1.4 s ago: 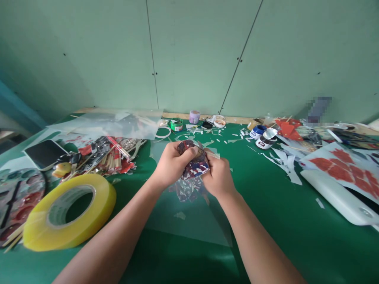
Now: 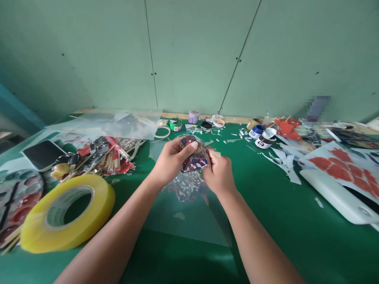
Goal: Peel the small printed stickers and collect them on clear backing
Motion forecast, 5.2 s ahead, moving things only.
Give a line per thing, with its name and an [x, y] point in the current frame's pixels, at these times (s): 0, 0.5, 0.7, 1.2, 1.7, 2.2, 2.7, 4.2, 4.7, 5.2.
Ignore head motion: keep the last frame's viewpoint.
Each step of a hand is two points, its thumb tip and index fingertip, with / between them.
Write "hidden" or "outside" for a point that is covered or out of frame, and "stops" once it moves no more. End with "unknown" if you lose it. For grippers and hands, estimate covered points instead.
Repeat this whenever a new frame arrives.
purple and red printed sticker: [194, 156] [191, 158] [192, 158] [193, 158] [193, 160] [193, 161] [193, 162] [199, 163] stops
left hand: [201, 143]/[194, 153] [196, 146]/[187, 155] [197, 147]/[187, 156] [199, 147]/[188, 156] [199, 149]/[187, 158] [199, 150]/[186, 159] [198, 151]/[186, 159] [199, 143]/[187, 157] [198, 142]/[188, 156] [200, 144]/[191, 157]
right hand: [204, 154]/[196, 159] [200, 155]/[198, 165] [200, 155]/[198, 165] [201, 155]/[197, 164] [200, 156]/[199, 165] [200, 156]/[202, 168] [198, 157]/[197, 166] [197, 162]/[197, 166] [198, 162]/[195, 163] [196, 161]/[196, 162]

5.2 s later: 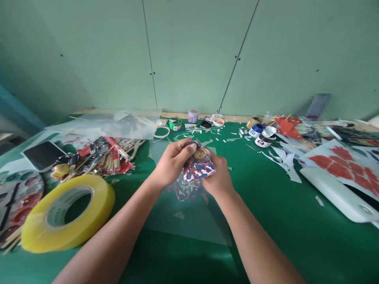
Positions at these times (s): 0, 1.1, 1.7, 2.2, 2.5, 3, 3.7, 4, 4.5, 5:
purple and red printed sticker: [198, 163] [195, 163] [193, 164] [191, 166] [191, 166] [189, 165] [187, 166] [187, 168] [195, 172] [192, 164]
pink craft knife: hidden [206, 144] [201, 149] [201, 150] [200, 150] [199, 150] [199, 152] [198, 153] [212, 144] [217, 141]
left hand: [199, 143]/[190, 156] [201, 145]/[195, 154] [200, 146]/[195, 154] [200, 148]/[194, 159] [200, 147]/[193, 157] [197, 146]/[192, 156] [198, 148]/[191, 158] [197, 149]/[192, 159] [210, 160]/[203, 168] [193, 136]/[183, 155]
right hand: [195, 161]/[195, 162] [207, 149]/[207, 163] [202, 151]/[205, 166] [200, 153]/[199, 162] [200, 154]/[196, 159] [199, 153]/[196, 158] [197, 154]/[195, 159] [198, 155]/[194, 159] [207, 148]/[202, 153] [204, 144]/[206, 156]

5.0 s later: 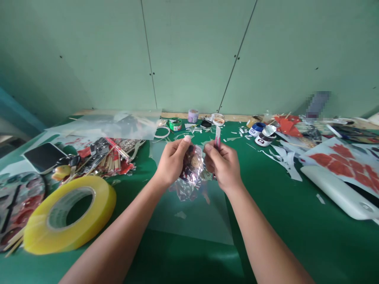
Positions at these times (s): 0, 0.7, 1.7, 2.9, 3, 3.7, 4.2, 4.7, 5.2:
purple and red printed sticker: [194, 164] [239, 145] [316, 226] [256, 228] [248, 227] [187, 209] [161, 201] [162, 206] [169, 203]
pink craft knife: [217, 140] [226, 166] [265, 198] [253, 199] [249, 197] [257, 191] [280, 205] [284, 202] [284, 196]
translucent backing sheet: [187, 205] [187, 205] hidden [195, 186] [194, 185] [202, 199] [207, 167] [208, 157] [205, 153]
gold and blue printed sticker: hidden [201, 165] [201, 165] [198, 159] [198, 158] [199, 161] [223, 153] [227, 150] [227, 146]
left hand: [194, 135]/[185, 155] [207, 175]/[203, 169] unknown
right hand: [205, 143]/[207, 155] [237, 131]/[235, 146] [262, 167]/[267, 184] [235, 177]/[241, 184] [229, 178]/[236, 184] [239, 175]/[246, 179] [259, 194]/[259, 188] [264, 190]/[269, 187] [264, 182]/[267, 178]

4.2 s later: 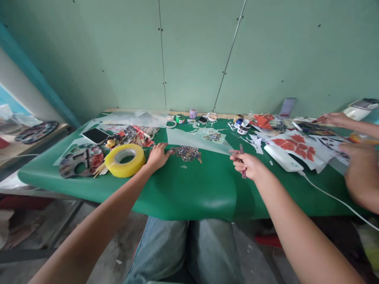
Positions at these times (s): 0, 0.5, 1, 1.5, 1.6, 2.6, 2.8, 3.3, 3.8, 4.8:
purple and red printed sticker: [174, 151] [175, 152] [179, 151] [184, 150] stops
pink craft knife: [242, 161] [243, 158] [244, 154] [247, 153] [247, 151] [255, 152] [251, 155] [248, 163] [237, 155] [241, 142]
translucent backing sheet: [200, 140] [201, 134] [200, 132] [202, 130] [203, 127] [208, 130] [206, 131] [203, 144] [193, 154] [192, 155]
gold and blue printed sticker: [213, 136] [215, 134] [215, 131] [218, 127] [219, 125] [225, 125] [225, 128] [224, 134] [221, 137] [224, 143]
left hand: [170, 150]/[168, 143] [178, 153]/[172, 150] [206, 157]/[203, 144] [194, 142]/[193, 144] [188, 137]/[190, 137] [202, 152]/[197, 144] [189, 169]/[192, 163] [161, 159]/[161, 148] [191, 168]/[189, 157] [189, 166]/[189, 158]
right hand: [231, 156]/[231, 152] [234, 153]/[236, 150] [234, 148]/[235, 145] [237, 145]/[239, 142] [238, 144]/[238, 140] [244, 145]/[244, 142] [242, 148]/[242, 145] [237, 157]/[237, 153] [228, 157]/[232, 161] [229, 148]/[234, 146]

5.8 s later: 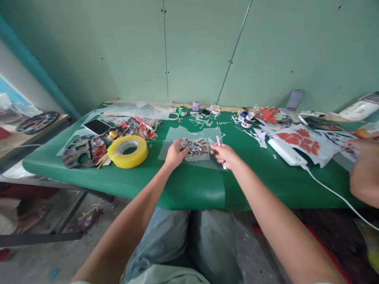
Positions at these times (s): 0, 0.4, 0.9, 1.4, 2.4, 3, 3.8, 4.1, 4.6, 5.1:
pink craft knife: [221, 152] [219, 140] [233, 137] [232, 139] [234, 121] [209, 132] [207, 138] [203, 141] [199, 145] [199, 146]
gold and blue printed sticker: [194, 148] [189, 142] [186, 141] [187, 142] [188, 143] [189, 145] [190, 145] [184, 140] [183, 132] [182, 132]
left hand: [189, 150]/[187, 144] [181, 144]/[179, 140] [178, 142]/[176, 140] [177, 143]/[175, 140] [180, 145]/[177, 141] [182, 146]/[180, 143] [181, 139]/[177, 138] [188, 143]/[190, 144] [189, 139]/[186, 143] [191, 142]/[188, 145]
right hand: [211, 146]/[211, 147] [218, 146]/[213, 141] [231, 138]/[231, 138] [231, 140]/[230, 142] [223, 120]/[223, 124] [207, 135]/[208, 133] [200, 138]/[205, 145] [198, 136]/[203, 146] [199, 144]/[197, 146] [196, 146]/[194, 148]

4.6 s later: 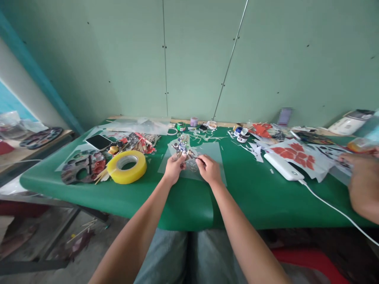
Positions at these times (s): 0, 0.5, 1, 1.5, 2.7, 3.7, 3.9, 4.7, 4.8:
pink craft knife: [198, 159] [198, 161] [198, 161] [198, 159] [206, 158] [205, 160] [203, 161] [198, 160] [199, 161]
gold and blue printed sticker: [182, 148] [181, 147] [182, 149] [182, 148] [180, 148] [189, 151] [193, 151] [189, 146] [187, 145]
left hand: [188, 154]/[186, 157] [190, 156]/[187, 160] [191, 157]/[186, 160] [190, 156]/[186, 159] [189, 157]/[185, 158] [190, 156]/[187, 159] [191, 157]/[187, 161] [193, 156]/[193, 163] [193, 156]/[193, 163]
right hand: [198, 158]/[196, 161] [195, 161]/[193, 163] [195, 161]/[194, 162] [196, 159]/[196, 161] [206, 155]/[205, 156] [202, 158]/[202, 163] [200, 159]/[200, 164] [197, 160]/[196, 164] [197, 161]/[195, 164]

